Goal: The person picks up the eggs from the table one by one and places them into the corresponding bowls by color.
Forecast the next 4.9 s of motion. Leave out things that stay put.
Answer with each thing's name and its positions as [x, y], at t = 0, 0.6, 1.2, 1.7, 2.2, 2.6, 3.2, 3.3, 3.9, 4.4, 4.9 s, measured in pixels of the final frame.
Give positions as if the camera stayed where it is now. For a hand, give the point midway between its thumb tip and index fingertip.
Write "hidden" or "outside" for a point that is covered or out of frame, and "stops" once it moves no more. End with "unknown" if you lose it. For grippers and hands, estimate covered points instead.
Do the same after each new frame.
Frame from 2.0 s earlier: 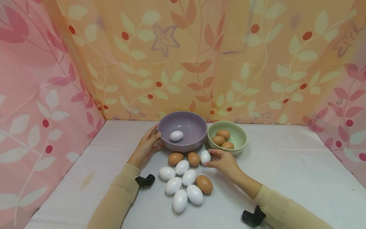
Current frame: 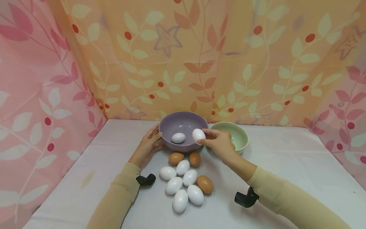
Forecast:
white egg: [198, 135] [188, 124] [185, 123] [184, 125] [184, 128] [183, 130] [182, 134] stops
right hand: [199, 135] [188, 123] [184, 123] [183, 125] [182, 128] [182, 130] [182, 134] [181, 130] [201, 151] [208, 168] [206, 174]

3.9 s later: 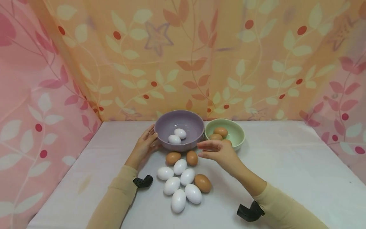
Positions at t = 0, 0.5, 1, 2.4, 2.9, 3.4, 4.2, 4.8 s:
brown egg: [202, 183] [202, 183] [202, 183] [204, 181] [210, 166] [217, 143] [216, 130] [215, 129]
right hand: [197, 150] [204, 167] [203, 173] [203, 179] [210, 163] [218, 140] [217, 127] [214, 125]

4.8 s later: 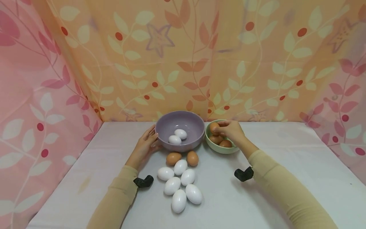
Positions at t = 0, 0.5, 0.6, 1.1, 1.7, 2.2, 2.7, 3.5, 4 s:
brown egg: [215, 129] [213, 130] [213, 130] [213, 133] [213, 136] stops
right hand: [215, 126] [213, 127] [213, 127] [212, 131] [211, 135] [214, 131] [204, 144] [195, 156] [193, 157]

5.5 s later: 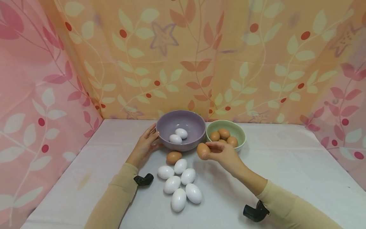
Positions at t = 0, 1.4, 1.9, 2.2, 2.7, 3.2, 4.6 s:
brown egg: [204, 151] [218, 131] [218, 129] [219, 128] [220, 127] [219, 127] [217, 130]
right hand: [204, 149] [219, 128] [219, 126] [219, 126] [220, 124] [221, 125] [214, 143]

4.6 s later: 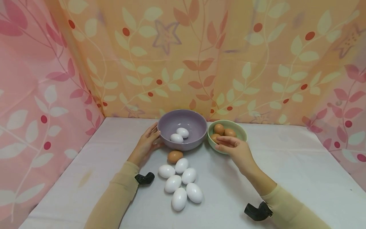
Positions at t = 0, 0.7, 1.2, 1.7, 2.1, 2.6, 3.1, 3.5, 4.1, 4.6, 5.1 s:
white egg: [189, 176] [189, 176] [189, 176] [189, 176] [189, 176] [189, 176] [189, 176] [189, 177] [192, 162] [184, 141] [179, 128]
right hand: [216, 143] [201, 159] [197, 162] [192, 167] [190, 171] [188, 174] [187, 175] [187, 177] [191, 161] [184, 139] [178, 126]

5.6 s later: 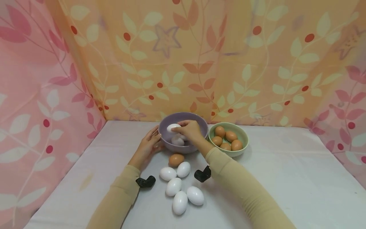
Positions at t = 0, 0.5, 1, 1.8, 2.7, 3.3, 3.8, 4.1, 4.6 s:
white egg: [174, 128] [175, 130] [176, 132] [176, 137] [176, 138] [173, 132] stops
right hand: [173, 127] [173, 129] [173, 131] [174, 136] [174, 138] [176, 139] [189, 164] [193, 174] [193, 185]

